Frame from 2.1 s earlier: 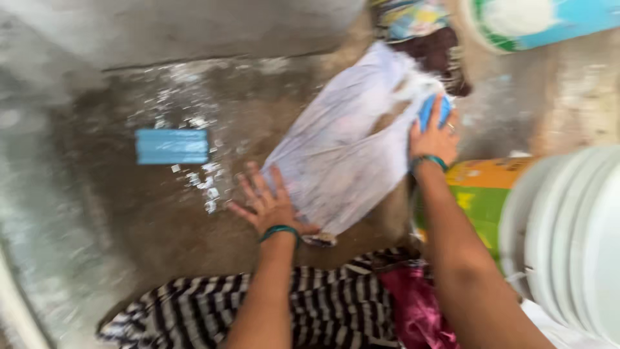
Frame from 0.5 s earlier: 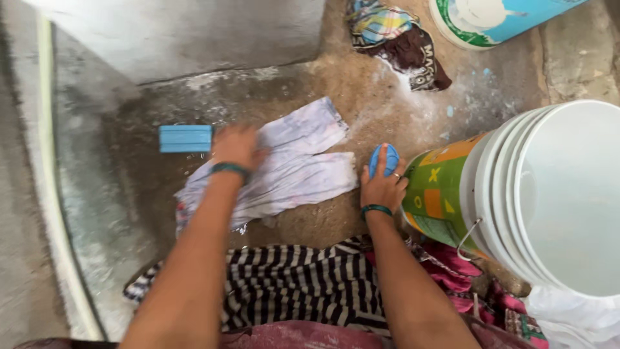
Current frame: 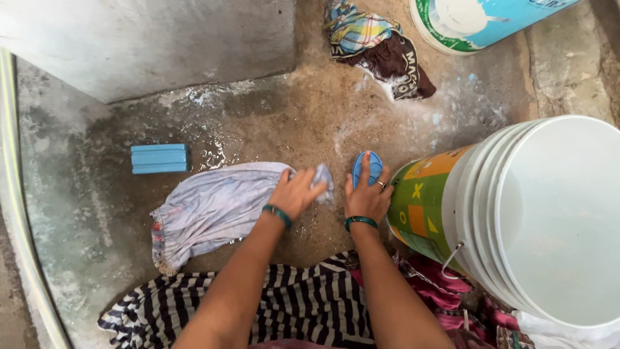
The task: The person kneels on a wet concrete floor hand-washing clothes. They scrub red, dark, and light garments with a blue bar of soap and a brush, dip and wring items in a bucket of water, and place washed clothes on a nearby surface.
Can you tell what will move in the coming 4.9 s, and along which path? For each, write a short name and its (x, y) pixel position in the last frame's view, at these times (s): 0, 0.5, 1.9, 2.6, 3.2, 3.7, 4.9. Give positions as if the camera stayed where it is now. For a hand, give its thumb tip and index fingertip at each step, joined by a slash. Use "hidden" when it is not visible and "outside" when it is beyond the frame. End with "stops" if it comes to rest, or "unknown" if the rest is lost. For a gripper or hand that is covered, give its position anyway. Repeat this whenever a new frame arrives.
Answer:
pale lavender garment: (228, 206) (383, 12) (298, 136) (295, 145) (300, 148) (302, 154) (311, 145)
blue oval scrub brush: (367, 170) (367, 168) (274, 158) (293, 109) (159, 224) stops
left hand: (313, 191)/(327, 181) (352, 2)/outside (274, 227)/(239, 185) (278, 223)/(243, 182) (278, 216)/(246, 181) (301, 157)/(298, 141) (317, 142)/(316, 138)
right hand: (350, 177)/(368, 154) (348, 174)/(366, 149) (294, 166)/(275, 154) (305, 122)/(316, 90) (296, 155)/(306, 129) (319, 154)/(330, 147) (319, 136)/(325, 132)

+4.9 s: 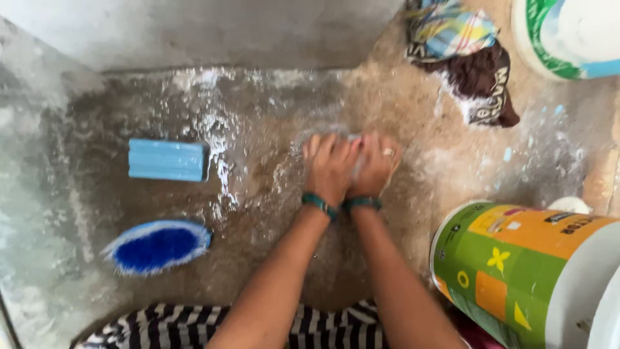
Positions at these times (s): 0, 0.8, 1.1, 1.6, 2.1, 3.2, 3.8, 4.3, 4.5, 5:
pale lavender garment: (345, 153) (344, 155) (340, 166) (313, 168) (235, 118) (362, 231) (349, 235) (279, 242) (254, 221) (308, 168)
left hand: (354, 152)/(353, 145) (335, 151)/(328, 138) (335, 168)/(332, 164) (272, 156)/(287, 122) (215, 65)/(258, 48) (411, 140)/(410, 135) (325, 148)/(330, 117) (314, 151)/(315, 48) unknown
right hand: (357, 144)/(363, 138) (352, 138)/(359, 125) (338, 160)/(346, 155) (294, 155)/(320, 159) (176, 194)/(205, 187) (404, 238)/(392, 178) (500, 210)/(587, 147) (391, 254)/(500, 130) (282, 206)/(355, 88) (330, 217)/(353, 189)

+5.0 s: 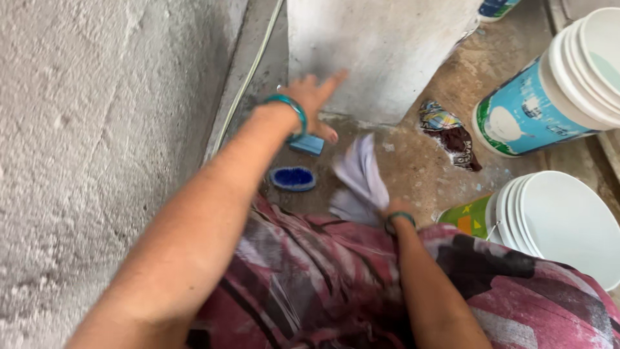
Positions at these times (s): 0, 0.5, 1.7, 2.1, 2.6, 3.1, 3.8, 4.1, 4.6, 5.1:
pale lavender garment: (360, 182) (378, 124) (383, 217) (324, 110) (393, 218) (364, 73) (326, 91) (389, 177) (320, 143) (362, 208)
left hand: (331, 144)/(342, 71) (284, 140)/(286, 101) (280, 153)/(270, 158) (265, 165)/(262, 174) (287, 163)/(282, 169) (277, 167)/(274, 171) (282, 171)/(279, 175) (291, 171)/(287, 176) (333, 176)/(318, 129) (354, 233)/(357, 183)
right hand: (370, 215)/(386, 202) (402, 140)/(438, 118) (372, 216)/(378, 204) (366, 132)/(372, 108) (364, 224)/(376, 215) (365, 115)/(397, 80) (364, 126)/(379, 97) (360, 195)/(376, 185) (345, 156)/(353, 141) (364, 212)/(370, 196)

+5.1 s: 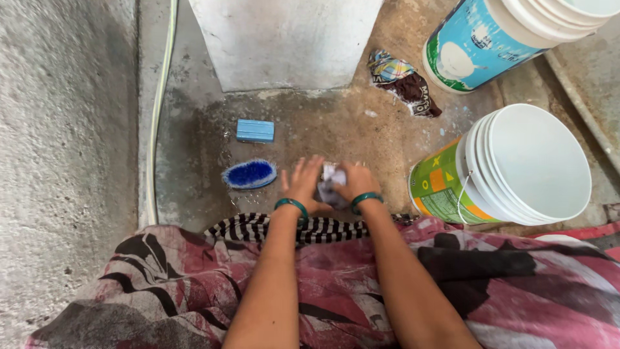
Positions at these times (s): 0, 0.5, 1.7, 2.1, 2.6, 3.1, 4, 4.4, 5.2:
pale lavender garment: (332, 184) (357, 158) (350, 201) (435, 34) (333, 143) (346, 191) (343, 174) (425, 47) (588, 101)
left hand: (330, 213)/(321, 159) (355, 177)/(352, 176) (283, 167)/(283, 163) (287, 165)/(288, 161) (290, 168)/(292, 166) (293, 166)/(293, 164) (296, 168)/(297, 166) (298, 169)/(300, 166) (382, 141)/(381, 135)
right hand: (336, 187)/(338, 169) (388, 120)/(402, 108) (324, 211)/(337, 189) (409, 65)/(426, 45) (328, 142)/(334, 143) (334, 204)/(338, 198) (318, 182)/(332, 171) (362, 95)/(368, 89) outside

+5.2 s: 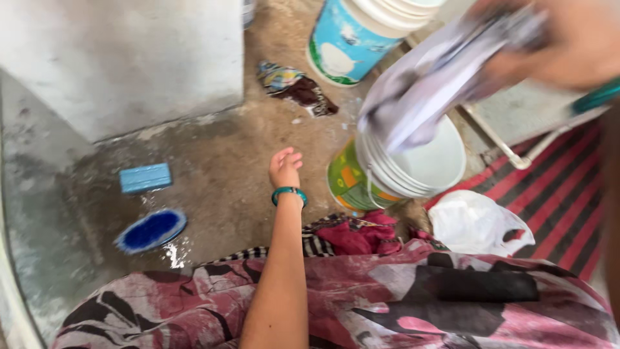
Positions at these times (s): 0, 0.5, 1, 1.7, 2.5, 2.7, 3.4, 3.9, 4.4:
pale lavender garment: (441, 82) (393, 156) (378, 169) (418, 142) (399, 160) (393, 144) (383, 171) (390, 154) (404, 119)
left hand: (291, 150)/(289, 144) (360, 134)/(358, 121) (361, 149)/(375, 117) (367, 148)/(378, 110) (374, 142)/(383, 138) (381, 138)/(388, 134) (382, 143)/(397, 112) (377, 152)/(393, 110) (379, 161)/(378, 115)
right hand: (480, 83)/(473, 42) (453, 116)/(452, 84) (353, 183)/(349, 164) (425, 129)/(414, 123) (407, 156)/(402, 150) (392, 160)/(386, 125) (365, 158)/(366, 149) (347, 172)/(340, 158) (419, 105)/(418, 109)

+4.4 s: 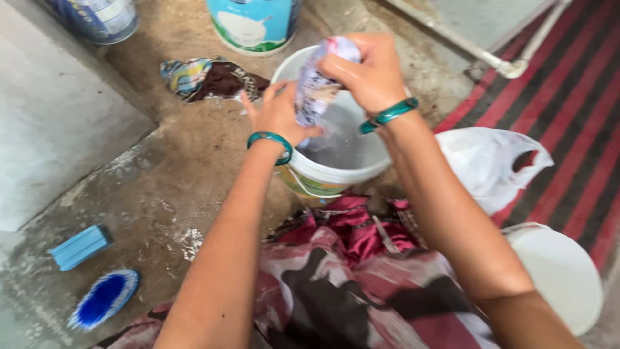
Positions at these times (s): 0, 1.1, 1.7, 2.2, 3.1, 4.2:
pale lavender garment: (320, 85) (126, 123) (54, 123) outside outside (53, 175)
left hand: (323, 137)/(304, 82) (139, 88)/(88, 50) outside outside outside (0, 143)/outside
right hand: (322, 65)/(326, 69) outside (129, 179)/(156, 151) outside outside (33, 154)/(25, 136)

